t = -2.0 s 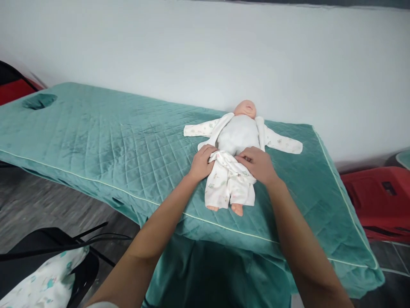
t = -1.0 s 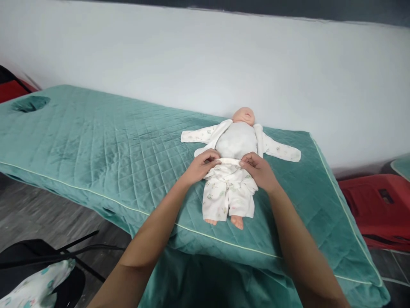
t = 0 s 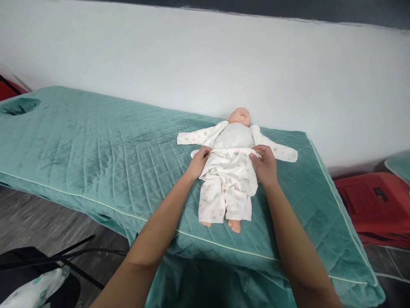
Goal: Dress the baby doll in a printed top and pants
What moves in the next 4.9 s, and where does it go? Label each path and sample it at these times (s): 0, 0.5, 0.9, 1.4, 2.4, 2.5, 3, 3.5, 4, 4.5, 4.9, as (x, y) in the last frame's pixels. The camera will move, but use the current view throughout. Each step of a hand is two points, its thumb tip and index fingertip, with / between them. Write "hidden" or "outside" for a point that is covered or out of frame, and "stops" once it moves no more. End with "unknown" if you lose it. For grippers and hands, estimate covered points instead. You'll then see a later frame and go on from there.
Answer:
left hand: (213, 154)/(211, 155) (229, 155)/(226, 150) (213, 140)/(208, 144) (215, 145)/(210, 149) (215, 155)/(213, 153) (214, 157)/(214, 154) (214, 156)/(214, 156) (217, 155)/(219, 152) (216, 155)/(222, 148) (219, 152)/(222, 150) (218, 149)/(223, 149)
right hand: (250, 154)/(253, 150) (247, 155)/(245, 151) (246, 156)/(247, 150) (248, 170)/(251, 169) (252, 161)/(252, 158) (252, 163)/(252, 159) (252, 163)/(251, 161) (251, 162)/(252, 158) (251, 155)/(249, 156) unknown

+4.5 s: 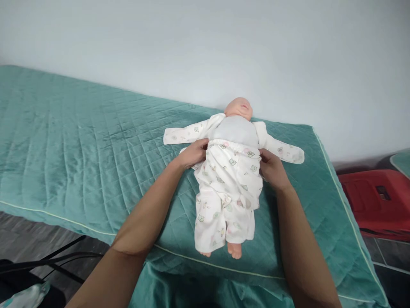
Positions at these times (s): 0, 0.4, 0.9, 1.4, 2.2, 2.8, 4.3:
left hand: (214, 154)/(218, 150) (212, 150)/(219, 149) (210, 139)/(211, 136) (226, 152)/(220, 148) (222, 128)/(216, 130) (216, 131)/(213, 134) (209, 136)/(204, 138)

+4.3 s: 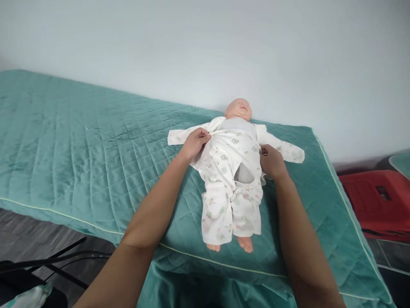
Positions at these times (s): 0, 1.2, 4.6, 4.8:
left hand: (213, 137)/(208, 138) (209, 150)/(213, 149) (218, 144)/(220, 143) (215, 143)/(219, 141)
right hand: (258, 155)/(255, 151) (253, 150)/(252, 150) (253, 146)/(252, 145) (256, 144)/(257, 141)

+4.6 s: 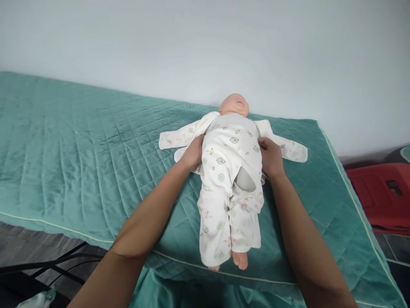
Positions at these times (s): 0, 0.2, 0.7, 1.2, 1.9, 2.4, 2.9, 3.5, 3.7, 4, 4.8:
left hand: (215, 144)/(218, 142) (211, 143)/(216, 141) (213, 127)/(216, 124) (228, 136)/(219, 135) (222, 119)/(215, 123) (222, 122)/(217, 126) (213, 120)/(213, 123) (212, 128)/(218, 127) (206, 133)/(210, 132) (209, 155)/(201, 161) (206, 177)/(194, 185)
right hand: (253, 144)/(252, 143) (257, 142)/(257, 139) (252, 135)/(252, 132) (236, 139)/(249, 141) (242, 122)/(248, 131) (244, 125)/(249, 133) (249, 125)/(251, 131) (249, 132)/(242, 125) (253, 138)/(253, 122) (242, 153)/(238, 132) (235, 165)/(236, 142)

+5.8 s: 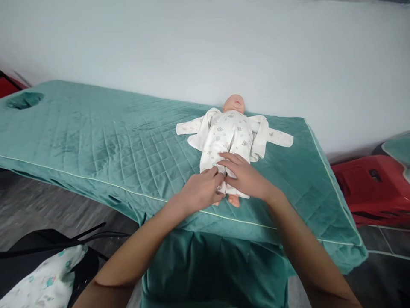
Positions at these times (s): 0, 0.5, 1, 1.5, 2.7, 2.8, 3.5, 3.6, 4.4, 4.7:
white printed baby pants: (226, 150) (232, 159) (233, 161) (231, 157) (234, 166) (232, 165) (231, 159) (232, 162) (227, 160) (229, 154)
left hand: (221, 193)/(220, 185) (220, 187)/(215, 191) (211, 193)/(205, 196) (233, 193)/(233, 191) (224, 204)/(226, 206) (224, 207)/(224, 209) (203, 196)/(207, 198) (205, 203)/(210, 204) (214, 158)/(219, 152) (222, 154)/(224, 146)
right hand: (226, 176)/(216, 167) (220, 196)/(223, 188) (222, 200)/(222, 203) (245, 197)/(246, 193) (254, 211)/(251, 215) (252, 213)/(250, 216) (219, 196)/(219, 196) (221, 202)/(221, 203) (247, 163)/(243, 159) (243, 156)/(241, 156)

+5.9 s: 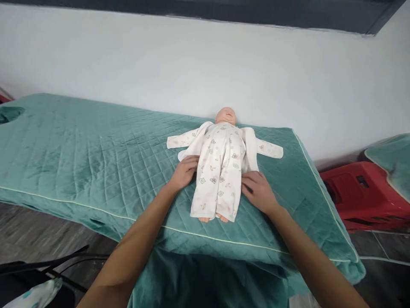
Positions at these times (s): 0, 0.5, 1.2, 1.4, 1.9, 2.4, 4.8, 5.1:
white printed baby top: (198, 139) (197, 146) (220, 142) (222, 150) (221, 151) (224, 153) stops
left hand: (195, 168)/(203, 171) (187, 154)/(184, 154) (228, 162)/(230, 162) (206, 129)/(209, 128) (223, 123)/(224, 125) (224, 120)/(227, 121) (221, 123)/(229, 123) (220, 125)/(228, 125)
right hand: (244, 183)/(238, 183) (253, 153)/(255, 154) (239, 129)/(241, 131) (226, 123)/(233, 128) (230, 123)/(232, 129) (227, 118)/(227, 120) unknown

